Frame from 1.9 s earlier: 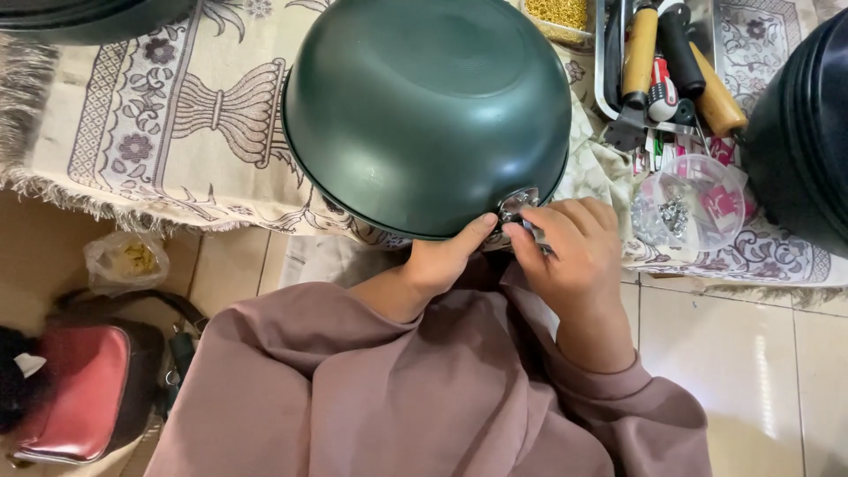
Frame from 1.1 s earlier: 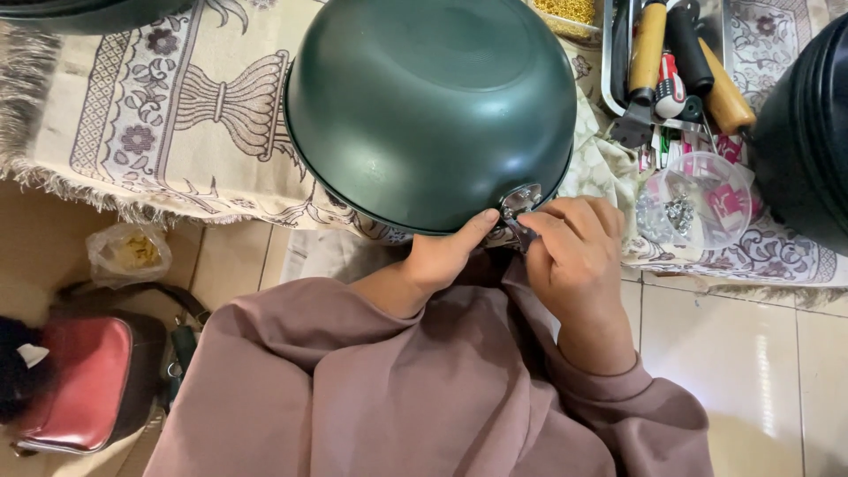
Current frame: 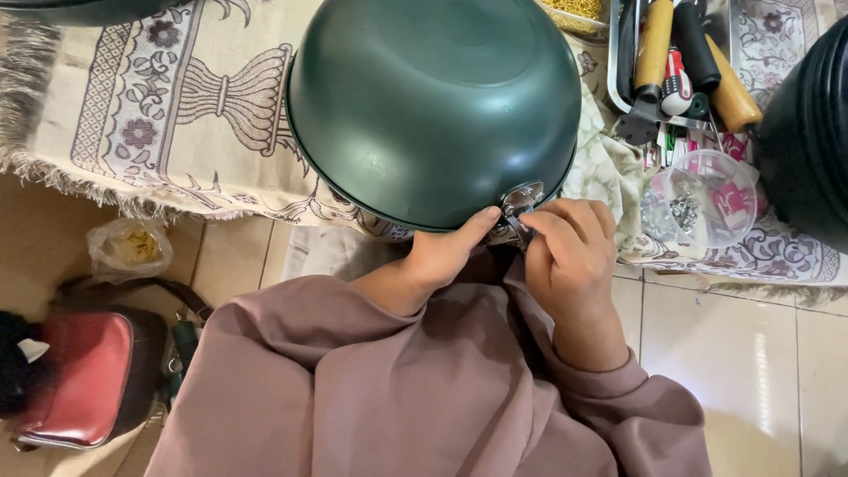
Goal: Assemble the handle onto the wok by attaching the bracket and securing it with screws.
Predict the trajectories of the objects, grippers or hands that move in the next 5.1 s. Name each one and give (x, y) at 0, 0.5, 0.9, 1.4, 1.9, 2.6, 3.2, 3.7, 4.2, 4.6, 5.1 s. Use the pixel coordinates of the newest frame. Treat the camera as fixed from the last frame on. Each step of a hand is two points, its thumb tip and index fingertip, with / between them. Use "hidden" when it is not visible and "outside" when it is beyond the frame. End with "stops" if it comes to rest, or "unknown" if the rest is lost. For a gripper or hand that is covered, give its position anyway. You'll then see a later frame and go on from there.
right hand: (556, 220)/(521, 221) (544, 220)/(513, 214) (542, 224)/(515, 223) (507, 209)/(510, 213) (511, 211)/(512, 215) (510, 213)/(510, 215) (507, 211)/(516, 213) (517, 212)/(507, 220) (534, 213)/(521, 229) stops

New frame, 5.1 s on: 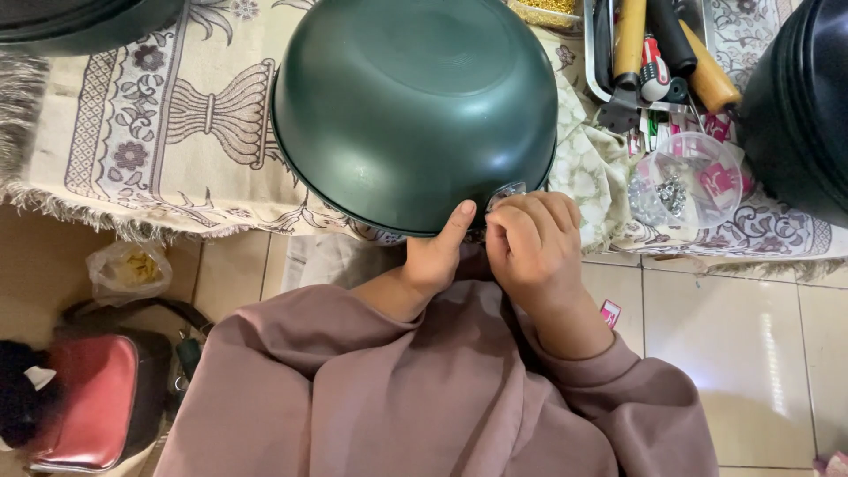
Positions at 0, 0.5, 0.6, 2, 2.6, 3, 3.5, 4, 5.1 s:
green wok with black speckled interior: (415, 113) (416, 114) (415, 114) (410, 112) (401, 96) (409, 104) (411, 114) (398, 125) (417, 118)
silver metal handle bracket: (506, 195) (504, 195) (506, 196) (500, 195) (481, 204) (474, 215) (480, 229) (464, 247) (494, 215)
left hand: (469, 198)/(459, 167) (467, 200)/(458, 172) (470, 201)/(460, 172) (467, 206)/(458, 176) (432, 186)/(420, 151) (439, 220)/(430, 190) (441, 240)/(460, 217) (413, 217)/(460, 205) (461, 215)/(494, 199)
right hand: (504, 204)/(494, 222) (500, 208)/(497, 229) (496, 209)/(496, 230) (490, 206)/(495, 228) (496, 201)/(516, 174) (475, 202)/(491, 166) (477, 207)/(500, 175) (480, 225)/(478, 202) (487, 227)/(490, 233)

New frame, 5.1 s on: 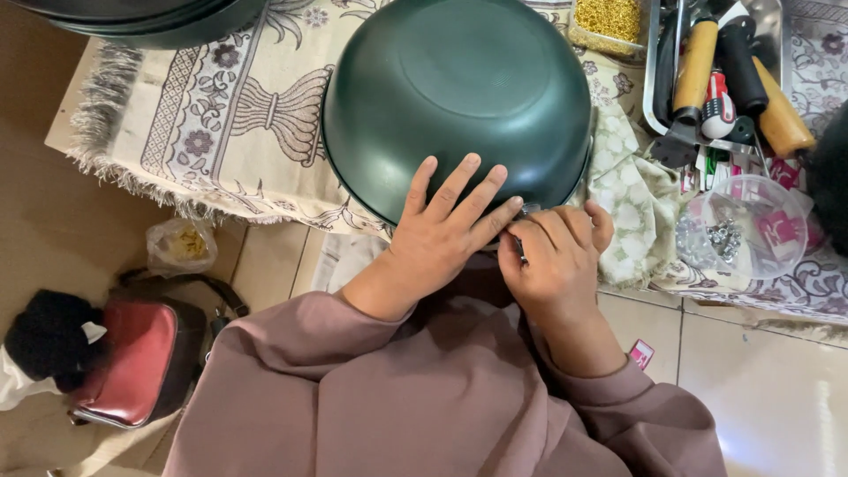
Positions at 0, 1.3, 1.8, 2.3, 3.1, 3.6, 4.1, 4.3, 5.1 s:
silver metal handle bracket: (522, 215) (522, 225) (530, 234) (529, 234) (526, 233) (520, 235) (520, 236) (518, 230) (528, 214)
right hand: (513, 225)/(515, 232) (526, 214)/(536, 217) (556, 208)/(558, 205) (546, 210)/(549, 215) (545, 213)/(550, 214) (527, 214)/(534, 214) (527, 214)/(535, 215) (523, 223)/(529, 221) (510, 224)/(514, 229)

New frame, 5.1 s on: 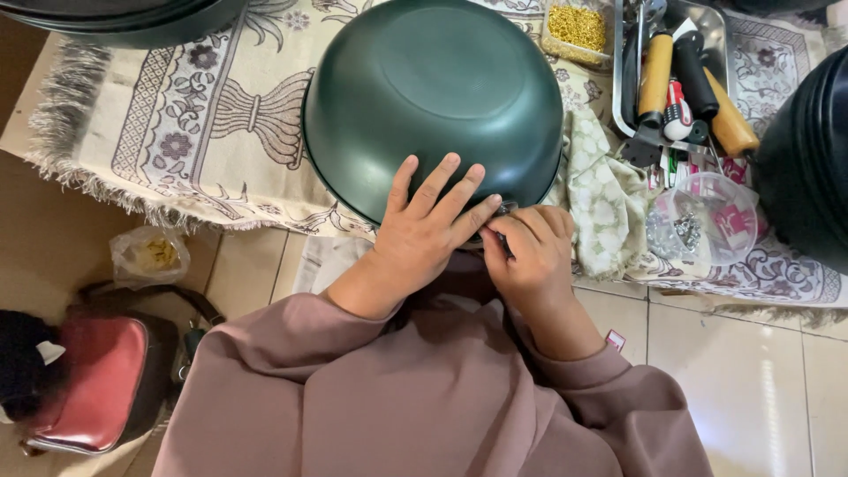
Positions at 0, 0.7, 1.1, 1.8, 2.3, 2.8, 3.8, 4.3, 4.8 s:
green wok with black speckled interior: (433, 114) (436, 113) (438, 108) (521, 87) (467, 92) (450, 74) (414, 121) (445, 132) (447, 132)
silver metal handle bracket: (505, 212) (509, 217) (511, 211) (658, 194) (637, 158) (620, 128) (546, 37) (551, 24) (555, 16)
left hand: (460, 206)/(500, 196) (442, 216)/(499, 183) (445, 196)/(504, 180) (403, 103)/(351, 40) (314, 154)/(250, 107) (304, 161)/(269, 107) (339, 217)/(276, 155) (339, 247)/(273, 198) (455, 34)/(466, 1)
right hand: (488, 222)/(492, 227) (555, 200)/(559, 186) (537, 201)/(559, 173) (642, 167)/(669, 140) (599, 161)/(582, 164) (570, 144)/(561, 144) (562, 138)/(550, 137) (668, 97)/(686, 106) (670, 116)/(695, 89)

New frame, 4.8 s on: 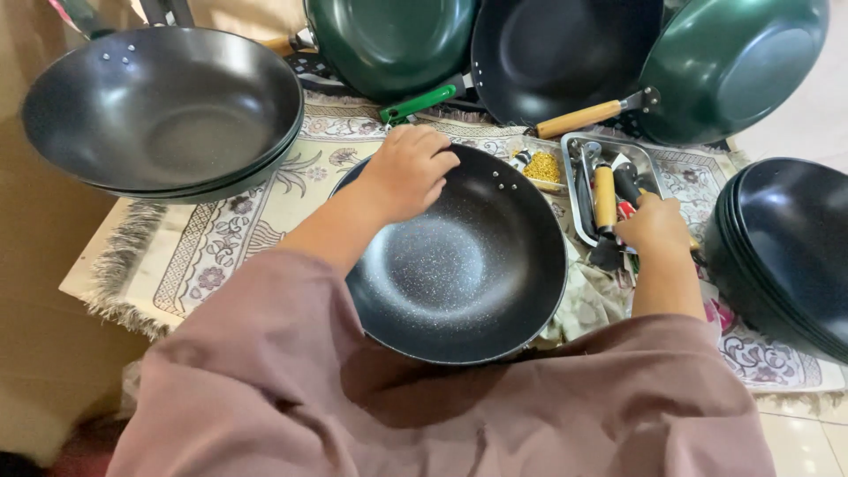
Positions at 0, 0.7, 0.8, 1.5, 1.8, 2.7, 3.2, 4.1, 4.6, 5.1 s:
green wok with black speckled interior: (444, 252) (470, 266) (472, 272) (484, 279) (478, 277) (483, 284) stops
silver metal handle bracket: (519, 159) (482, 146) (462, 143) hidden hidden hidden hidden hidden hidden hidden
red and white screwdriver: (625, 209) (631, 128) (572, 132) (526, 161) (504, 165) (492, 180) (493, 181) (484, 178) stops
left hand: (445, 181)/(452, 161) (417, 169)/(426, 161) (411, 174)/(415, 172) (450, 180)/(466, 155) (449, 175)/(460, 166) (452, 173)/(457, 166) stops
right hand: (625, 226)/(640, 204) (586, 178)/(642, 128) (561, 180)/(577, 132) (543, 196)/(538, 160) (527, 206)/(526, 179) (520, 210)/(516, 190) (522, 209)/(518, 190) (511, 210)/(500, 195) (517, 228)/(496, 210) (508, 219)/(491, 197)

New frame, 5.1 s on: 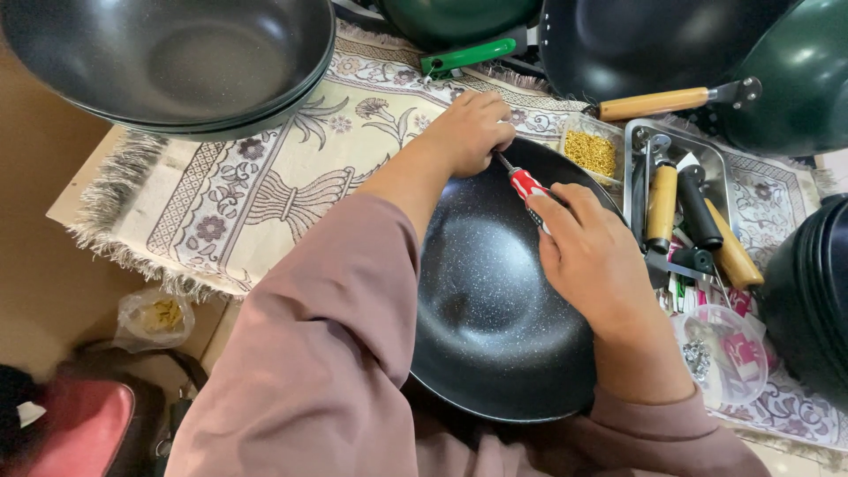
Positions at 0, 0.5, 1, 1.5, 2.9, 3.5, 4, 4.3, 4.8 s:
red and white screwdriver: (527, 187) (535, 189) (527, 189) (531, 188) (545, 191) (538, 202) stops
left hand: (492, 151)/(494, 146) (492, 154)/(495, 146) (493, 154)/(499, 148) (475, 151)/(504, 141) (466, 147)/(498, 146) (467, 150)/(501, 151) (468, 150)/(502, 152) (474, 151)/(497, 155) (476, 156)/(492, 160)
right hand: (542, 225)/(528, 197) (536, 210)/(566, 189) (545, 241)/(527, 216) (551, 221)/(539, 194) (559, 209)/(581, 189) (549, 224)/(569, 205) (546, 227)/(563, 206) (544, 229)/(561, 206) (539, 227)/(556, 208)

